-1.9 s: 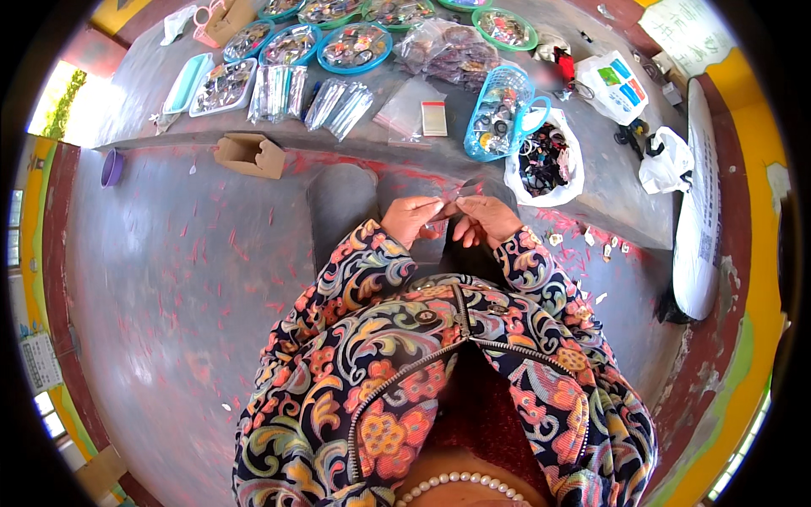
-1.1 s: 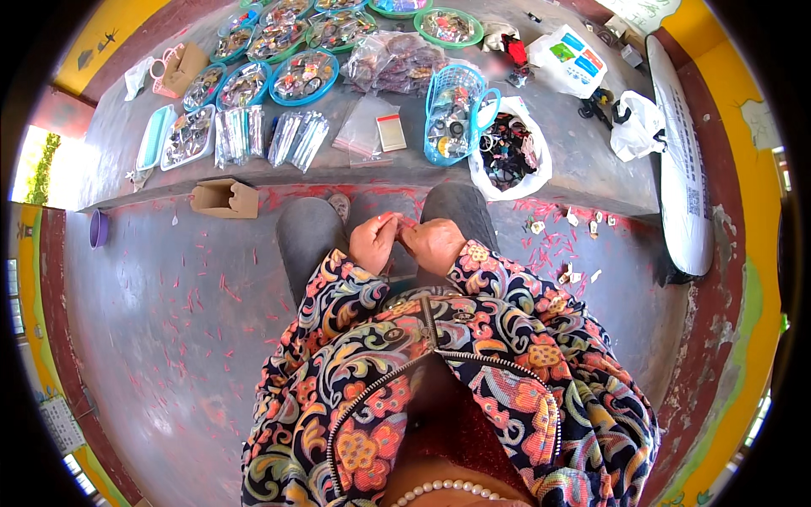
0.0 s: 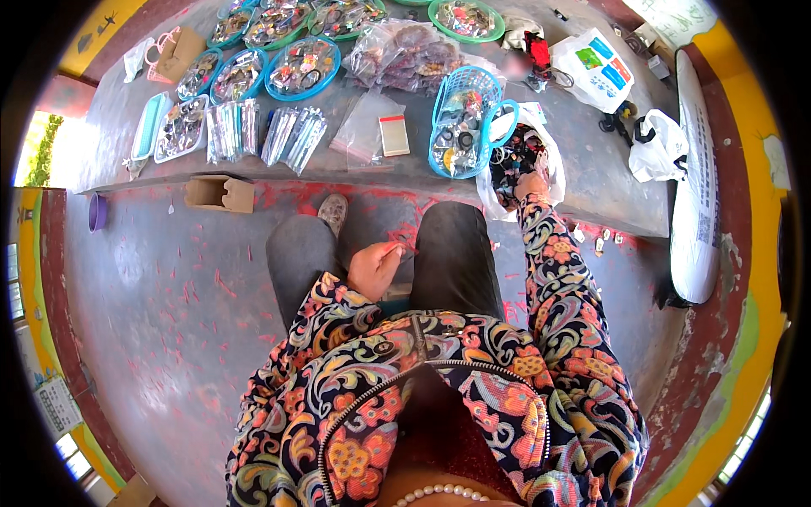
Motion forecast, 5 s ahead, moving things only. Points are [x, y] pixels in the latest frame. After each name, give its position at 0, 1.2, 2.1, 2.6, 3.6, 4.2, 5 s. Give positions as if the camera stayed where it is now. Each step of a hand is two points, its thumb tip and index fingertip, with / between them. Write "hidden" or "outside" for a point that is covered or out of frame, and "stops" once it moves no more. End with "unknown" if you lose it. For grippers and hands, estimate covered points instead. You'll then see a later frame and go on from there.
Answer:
bunch of dark hair ties with star charms: hidden [544, 174] [422, 246] [425, 232] [419, 233] stops
right hand: [521, 185]/[522, 182] [556, 163]/[549, 163] [432, 235]/[426, 230] [427, 234]/[431, 221] [418, 242]/[418, 232] [415, 235]/[419, 228] [415, 243]/[413, 235]

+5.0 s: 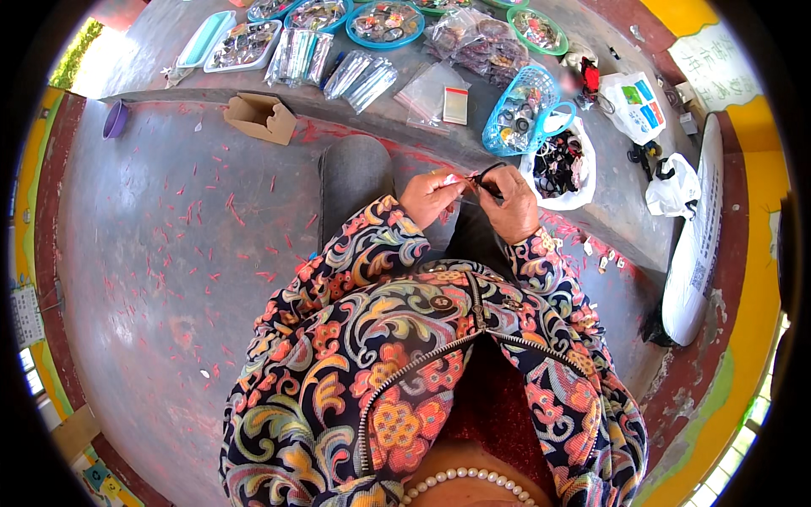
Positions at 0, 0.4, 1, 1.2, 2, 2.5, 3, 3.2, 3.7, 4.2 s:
bunch of dark hair ties with star charms: [487, 183] [479, 186] [496, 181] [493, 182] [498, 191] [482, 196] [480, 199] [485, 195] [492, 195] [477, 179]
left hand: [458, 188]/[467, 188] [454, 184]/[462, 183] [459, 185]/[472, 183] [464, 191]/[474, 192] [463, 195]/[474, 199] [451, 176]/[466, 180] [445, 171]/[461, 171] [440, 170]/[457, 167] [444, 173]/[458, 174] [461, 191]/[472, 195]
right hand: [487, 191]/[488, 181] [487, 201]/[482, 189] [508, 179]/[509, 176] [502, 181]/[500, 176] [523, 186]/[507, 174] [505, 180]/[481, 183] [481, 211]/[479, 197] [491, 205]/[487, 194] [499, 190]/[495, 189] [497, 181]/[487, 177]

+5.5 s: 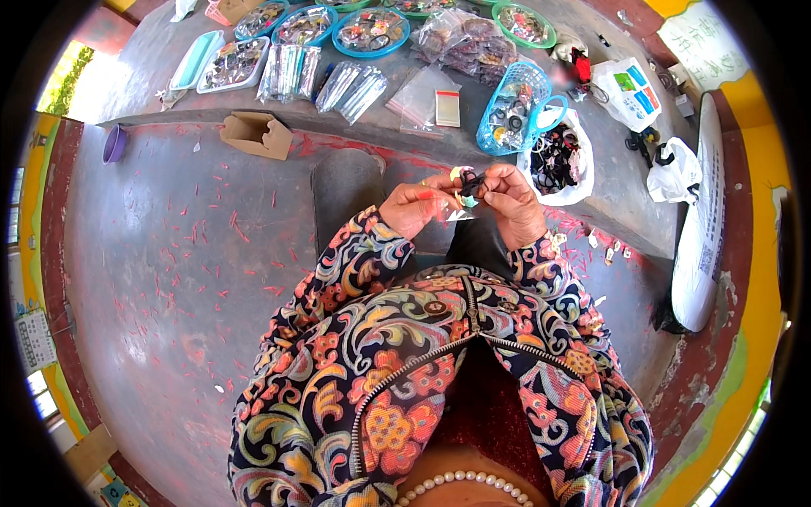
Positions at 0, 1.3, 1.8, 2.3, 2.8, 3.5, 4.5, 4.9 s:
small clear zip bag with red strip: [446, 208] [445, 213] [445, 222] [450, 221] [446, 212] [448, 212] [434, 228] [430, 224]
bunch of dark hair ties with star charms: [466, 185] [468, 194] [468, 198] [476, 208] [474, 191] [458, 195] [438, 195] [436, 181]
left hand: [434, 204]/[452, 206] [442, 192]/[454, 195] [450, 205]/[461, 208] [451, 204]/[463, 208] [448, 197]/[460, 200] [454, 210]/[456, 209] [394, 187]/[405, 203] [391, 180]/[405, 192]
right hand: [489, 194]/[493, 179] [492, 201]/[477, 177] [480, 212]/[467, 187] [485, 198]/[479, 192] [499, 185]/[494, 180] [501, 182]/[490, 178] [463, 213]/[455, 194] [467, 201]/[465, 200]

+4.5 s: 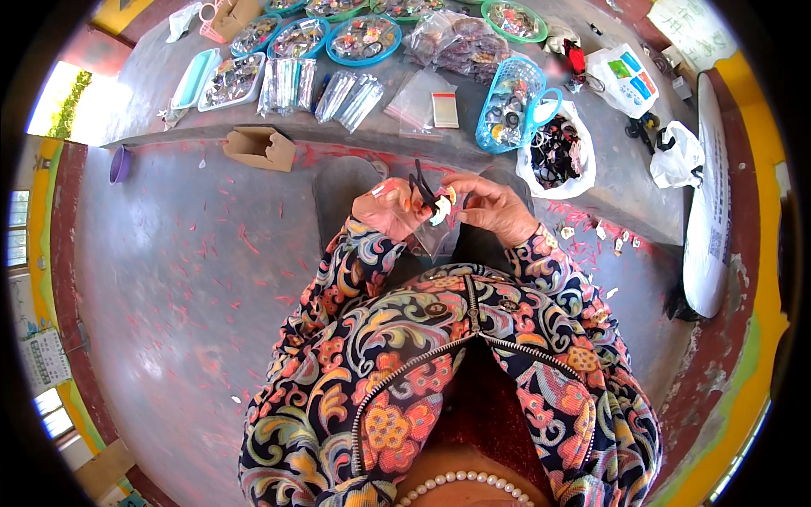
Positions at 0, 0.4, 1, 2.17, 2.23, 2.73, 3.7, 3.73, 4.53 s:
small clear zip bag with red strip: [431, 231] [427, 227] [424, 229] [423, 232] [423, 232] [424, 234] [415, 226] [415, 224] [441, 209]
bunch of dark hair ties with star charms: [433, 198] [430, 184] [433, 186] [436, 203] [436, 203] [441, 203] [435, 187] [436, 187] [448, 185]
black hair tie: hidden hidden [460, 216] [456, 239] [456, 239] [463, 229] [456, 245] [459, 240] hidden
left hand: [389, 193]/[400, 208] [386, 186]/[401, 197] [394, 183]/[405, 193] [407, 196]/[415, 199] [408, 197]/[415, 201] [411, 199]/[418, 207] [396, 183]/[412, 196] [398, 184]/[414, 197] [437, 202]/[444, 207]
right hand: [459, 213]/[450, 195] [462, 202]/[460, 201] [469, 200]/[468, 193] [465, 219]/[459, 207] [464, 219]/[459, 205] [465, 206]/[459, 203] [459, 220]/[451, 221] [466, 216]/[457, 218] [570, 134]/[564, 132]

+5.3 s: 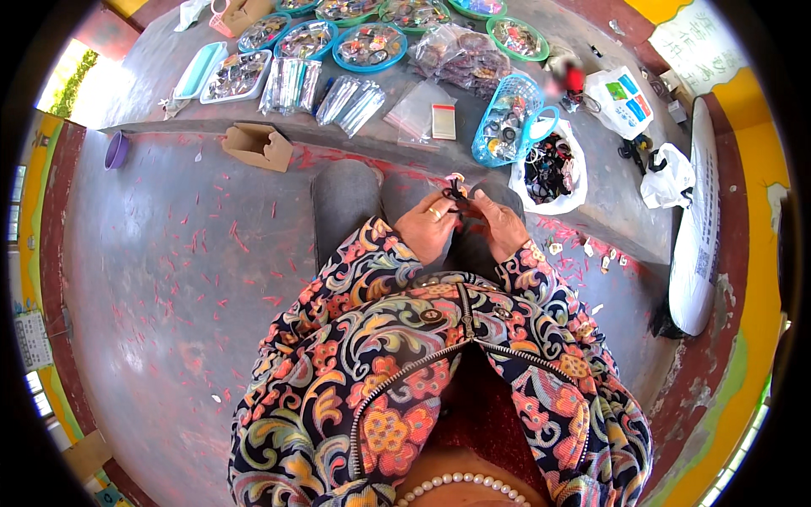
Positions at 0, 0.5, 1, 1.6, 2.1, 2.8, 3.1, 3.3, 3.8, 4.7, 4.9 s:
small clear zip bag with red strip: [446, 222] [443, 218] [441, 216] [441, 218] [444, 231] [445, 234] [444, 234] [446, 236] [452, 244] stops
bunch of dark hair ties with star charms: [455, 194] [466, 202] [491, 203] [470, 218] [462, 230] [462, 226] [460, 227] [460, 225] [453, 208] stops
left hand: [452, 221]/[458, 212] [456, 232]/[461, 225] [444, 215]/[446, 220] [446, 223]/[441, 226] [451, 237]/[452, 229] [456, 240]/[455, 236] [453, 239]/[452, 235] [456, 239]/[453, 239] [449, 221]/[457, 215] [456, 233]/[463, 224] [455, 232]/[463, 223]
right hand: [479, 195]/[464, 201] [479, 195]/[474, 195] [495, 194]/[494, 192] [474, 217]/[467, 210] [466, 227]/[463, 225] [469, 230]/[468, 226] [463, 226]/[459, 223] [466, 215]/[461, 213] [472, 228]/[466, 203] [462, 221]/[460, 217] [460, 224]/[459, 220]

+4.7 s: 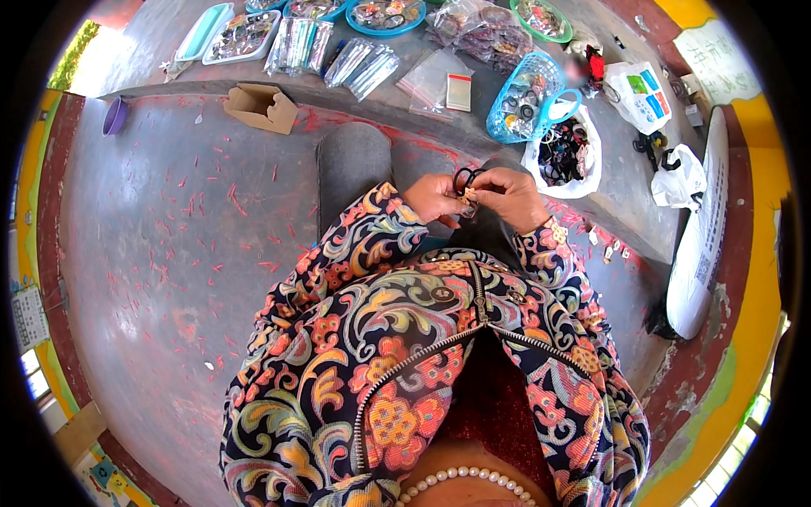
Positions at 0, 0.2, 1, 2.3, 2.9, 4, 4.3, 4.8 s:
small clear zip bag with red strip: [465, 213] [465, 213] [463, 218] [457, 212] [447, 212] stops
bunch of dark hair ties with star charms: [468, 186] [466, 187] [463, 190] [461, 181] [460, 171] [466, 181] [458, 177] [464, 181]
left hand: [468, 206]/[475, 198] [467, 205]/[475, 196] [464, 212]/[475, 199] [464, 196]/[472, 186] [461, 186]/[467, 176] [469, 188]/[471, 182] [462, 185]/[466, 177] [466, 189]/[470, 183]

